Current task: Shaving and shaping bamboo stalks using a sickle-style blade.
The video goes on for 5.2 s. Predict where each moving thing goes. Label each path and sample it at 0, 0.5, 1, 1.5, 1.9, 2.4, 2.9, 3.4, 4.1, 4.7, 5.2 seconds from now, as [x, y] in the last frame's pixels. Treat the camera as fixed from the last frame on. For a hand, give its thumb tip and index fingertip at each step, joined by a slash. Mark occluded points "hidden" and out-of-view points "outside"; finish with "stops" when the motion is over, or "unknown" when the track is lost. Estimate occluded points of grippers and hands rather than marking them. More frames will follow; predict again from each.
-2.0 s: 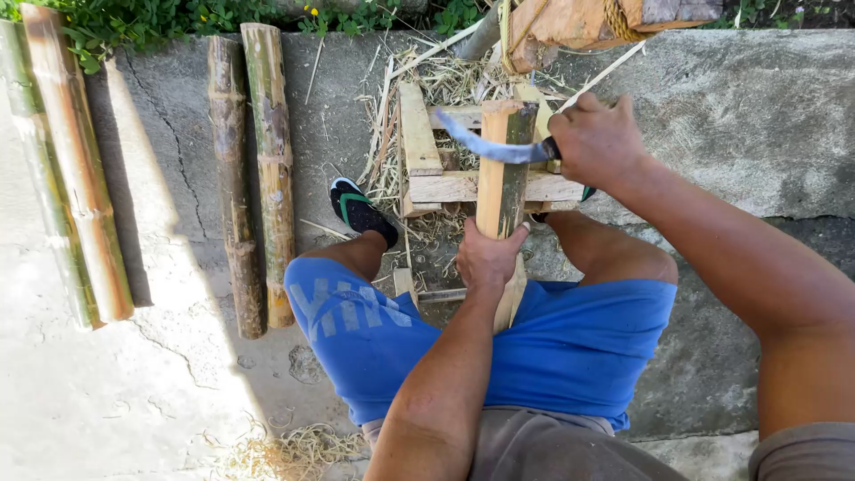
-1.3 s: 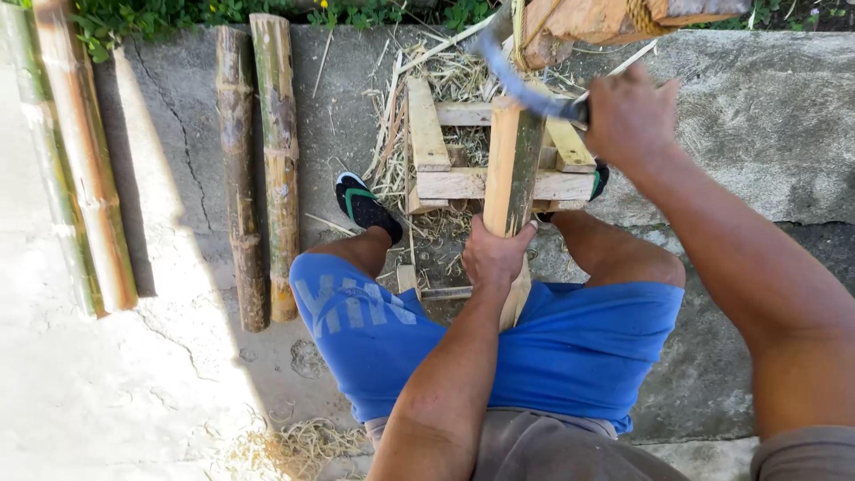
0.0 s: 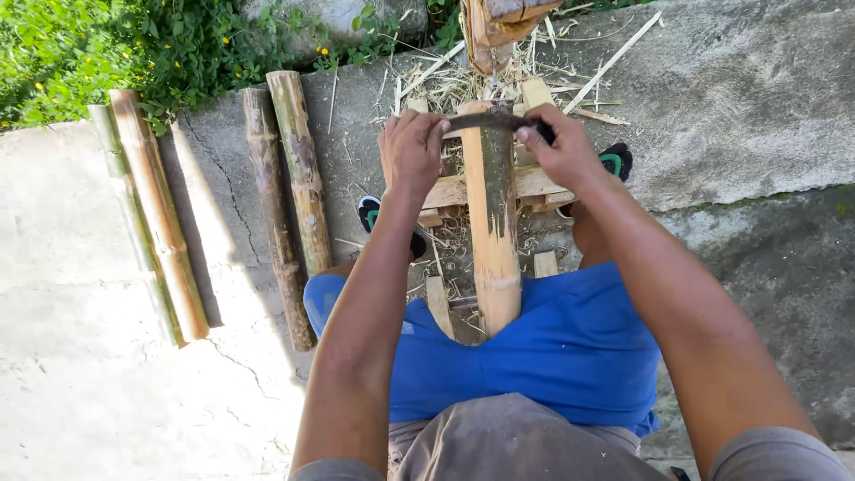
curved sickle with black handle: [492, 119] [491, 105] [500, 205] [494, 180] [483, 100] [497, 189] [496, 200] [485, 101] [500, 274] [492, 112] [494, 100]
left hand: [446, 121]/[442, 122] [448, 108]/[444, 106] [457, 208]/[453, 206] [450, 186]/[446, 188] [445, 103]/[440, 107] [453, 196]/[448, 196] [452, 208]/[449, 208] [445, 108]/[437, 111] [459, 284]/[456, 285] [450, 118]/[441, 125] [452, 103]/[442, 106]
right hand: [519, 134]/[528, 127] [518, 113]/[524, 121] [524, 211]/[530, 208] [521, 186]/[527, 174] [514, 105]/[522, 105] [522, 197]/[529, 196] [527, 207]/[533, 201] [513, 108]/[522, 107] [526, 276]/[530, 270] [519, 120]/[526, 120] [520, 110]/[525, 115]

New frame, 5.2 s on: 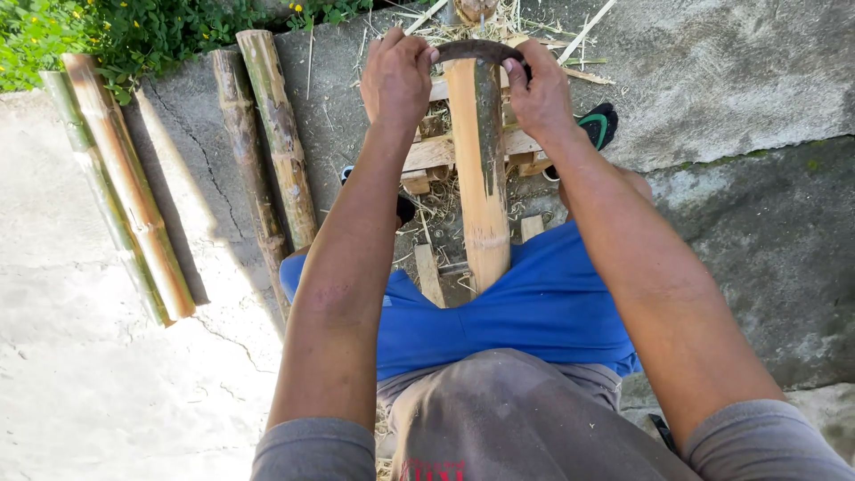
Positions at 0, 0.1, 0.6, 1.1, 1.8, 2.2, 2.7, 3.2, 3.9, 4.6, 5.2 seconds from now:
curved sickle with black handle: [481, 49] [480, 60] [489, 214] [480, 76] [482, 120] [488, 200] [489, 162] [482, 128] [484, 143] [485, 249] [537, 144]
left hand: [434, 52]/[423, 57] [437, 60]/[424, 68] [442, 220]/[437, 222] [438, 75]/[428, 85] [440, 124]/[429, 130] [447, 204]/[440, 208] [439, 173]/[435, 174] [435, 135]/[425, 144] [437, 153]/[430, 160] [447, 258]/[442, 261] [508, 320]/[492, 288]
right hand: [509, 61]/[515, 67] [509, 76]/[515, 81] [512, 219]/[516, 216] [510, 87]/[513, 87] [511, 127]/[517, 124] [515, 203]/[520, 197] [518, 165]/[522, 160] [508, 134]/[513, 136] [514, 147]/[520, 142] [513, 253]/[519, 248] [570, 185]/[570, 188]

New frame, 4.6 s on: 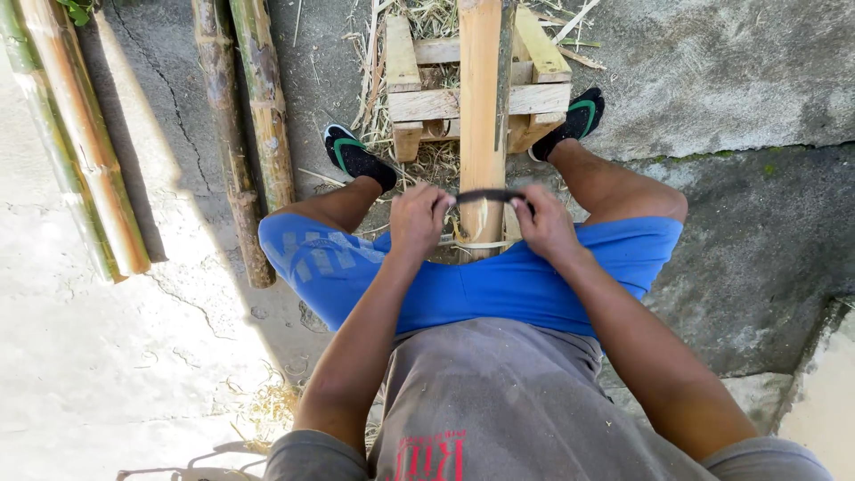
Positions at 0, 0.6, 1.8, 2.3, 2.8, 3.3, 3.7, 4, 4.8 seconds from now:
curved sickle with black handle: [490, 194] [552, 90] [511, 9] outside [503, 56] [496, 170] [494, 6] [492, 65] [503, 51]
left hand: [452, 199]/[447, 203] [507, 265]/[495, 232] [513, 176]/[466, 134] outside [461, 52]/[456, 59] [460, 173]/[453, 172] [442, 9]/[443, 11] [440, 60]/[443, 67] [454, 50]/[455, 58]
right hand: [518, 200]/[523, 196] [579, 135]/[577, 139] [556, 36]/[557, 38] [535, 5]/[537, 8] [530, 67]/[536, 63] [523, 180]/[528, 174] [526, 16]/[534, 15] [521, 76]/[529, 80] [534, 61]/[539, 61]

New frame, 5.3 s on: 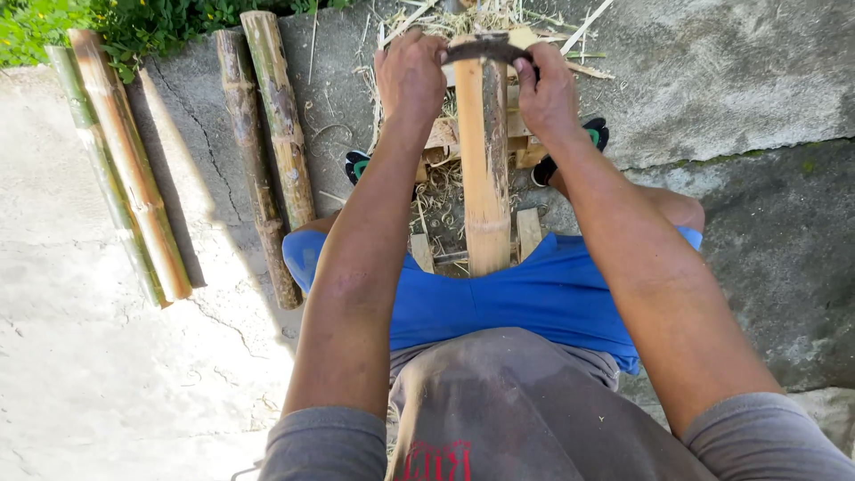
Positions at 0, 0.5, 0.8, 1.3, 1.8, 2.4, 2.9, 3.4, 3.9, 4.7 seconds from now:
curved sickle with black handle: [492, 49] [493, 206] [497, 169] [496, 34] [495, 120] [499, 133] [500, 33] [501, 140] [505, 156] [498, 190]
left hand: [441, 42]/[441, 45] [450, 214]/[452, 214] [450, 181]/[454, 180] [448, 29]/[445, 29] [446, 123]/[448, 126] [452, 138]/[453, 140] [451, 31]/[450, 29] [455, 146]/[455, 145] [460, 170]/[461, 171] [455, 196]/[457, 196]
right hand: [522, 56]/[529, 63] [518, 213]/[523, 209] [525, 173]/[531, 168] [524, 48]/[529, 52] [522, 128]/[528, 127] [528, 139]/[532, 136] [527, 43]/[535, 49] [528, 146]/[533, 142] [533, 159]/[539, 155] [523, 194]/[529, 192]

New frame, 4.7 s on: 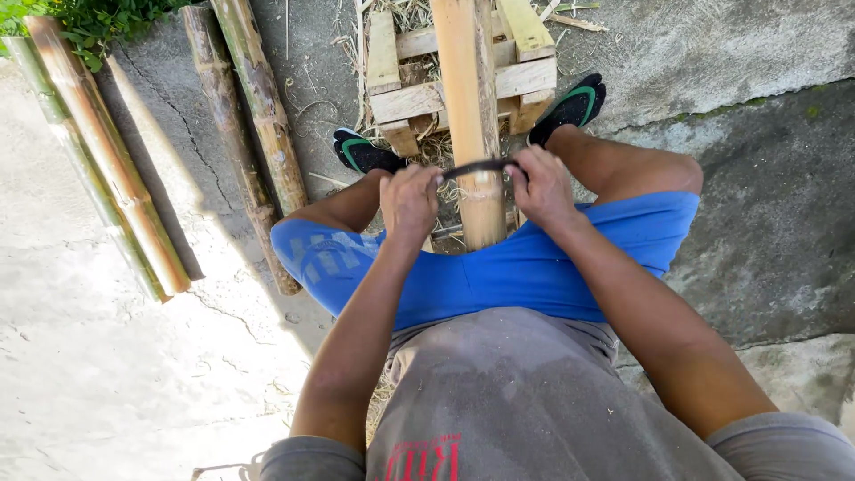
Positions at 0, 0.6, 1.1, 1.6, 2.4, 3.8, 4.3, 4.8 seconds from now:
curved sickle with black handle: [482, 166] [482, 63] [481, 25] [491, 118] [482, 15] [493, 183] [471, 52] [464, 45]
left hand: [438, 176]/[440, 175] [430, 73]/[432, 75] [428, 30]/[427, 30] [443, 126]/[445, 125] [428, 15]/[428, 18] [450, 196]/[451, 193] [477, 133]/[414, 118] [502, 127]/[444, 129]
right hand: [509, 168]/[515, 165] [512, 69]/[519, 67] [510, 29]/[516, 34] [521, 122]/[526, 119] [511, 26]/[519, 34] [515, 192]/[519, 190] [516, 72]/[513, 55] [519, 22]/[516, 21]

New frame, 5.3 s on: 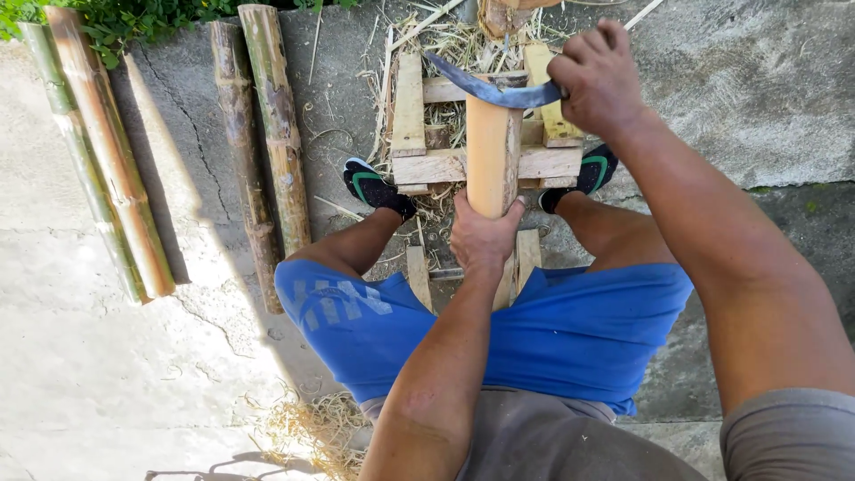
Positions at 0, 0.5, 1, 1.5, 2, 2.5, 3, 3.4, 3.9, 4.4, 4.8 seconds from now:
curved sickle with black handle: [505, 98] [503, 90] [484, 158] [494, 103] [498, 96] [496, 105] [493, 97] [484, 127] [487, 120] [515, 60] [488, 124]
right hand: [573, 80]/[568, 82] [558, 80]/[558, 82] [548, 95]/[550, 98] [549, 83]/[551, 86] [561, 84]/[558, 89] [562, 77]/[565, 83] [558, 84]/[559, 86] [551, 89]/[555, 92] [548, 88]/[554, 92] [594, 44]/[591, 48] [552, 100]/[548, 100]

